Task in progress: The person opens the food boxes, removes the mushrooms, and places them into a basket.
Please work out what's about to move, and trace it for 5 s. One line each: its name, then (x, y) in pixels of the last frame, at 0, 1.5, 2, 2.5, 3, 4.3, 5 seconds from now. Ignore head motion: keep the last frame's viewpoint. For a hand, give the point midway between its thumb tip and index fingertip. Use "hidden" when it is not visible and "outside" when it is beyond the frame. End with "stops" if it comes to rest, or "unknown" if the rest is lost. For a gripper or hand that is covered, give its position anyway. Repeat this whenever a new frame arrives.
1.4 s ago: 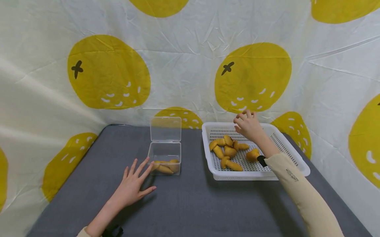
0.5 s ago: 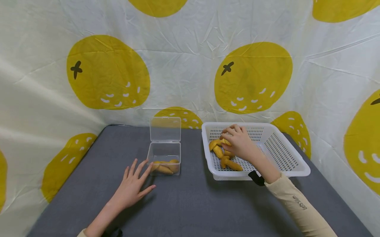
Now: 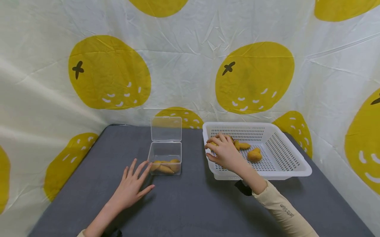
yellow-brown mushroom: (161, 168) (161, 168) (161, 168) (161, 168) (161, 164) (165, 153) (196, 147)
right hand: (209, 152) (160, 160) (158, 165) (159, 163) (160, 160) (167, 147) (200, 141)

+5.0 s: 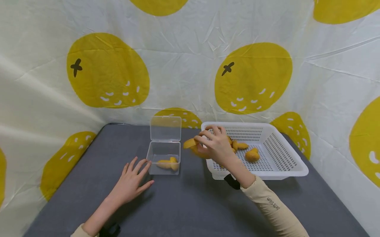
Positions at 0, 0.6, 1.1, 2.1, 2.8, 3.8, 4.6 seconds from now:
yellow-brown mushroom: (195, 147) (229, 139) (246, 131) (245, 141) stops
right hand: (200, 140) (235, 134) (252, 126) (252, 122) (236, 131) (189, 144) (169, 150)

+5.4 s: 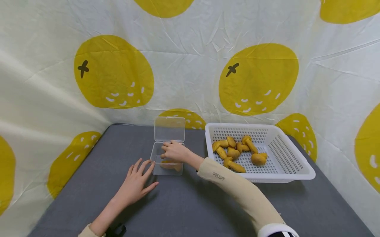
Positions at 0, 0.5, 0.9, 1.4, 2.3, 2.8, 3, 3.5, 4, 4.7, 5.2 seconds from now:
yellow-brown mushroom: (172, 165) (169, 164) (168, 163) (166, 159) (171, 153) (183, 146) (191, 146) (216, 142) (243, 130) (245, 128) (220, 136)
right hand: (166, 161) (166, 164) (165, 162) (165, 160) (175, 153) (190, 147) (198, 146) (225, 143) (253, 131) (256, 123) (258, 130)

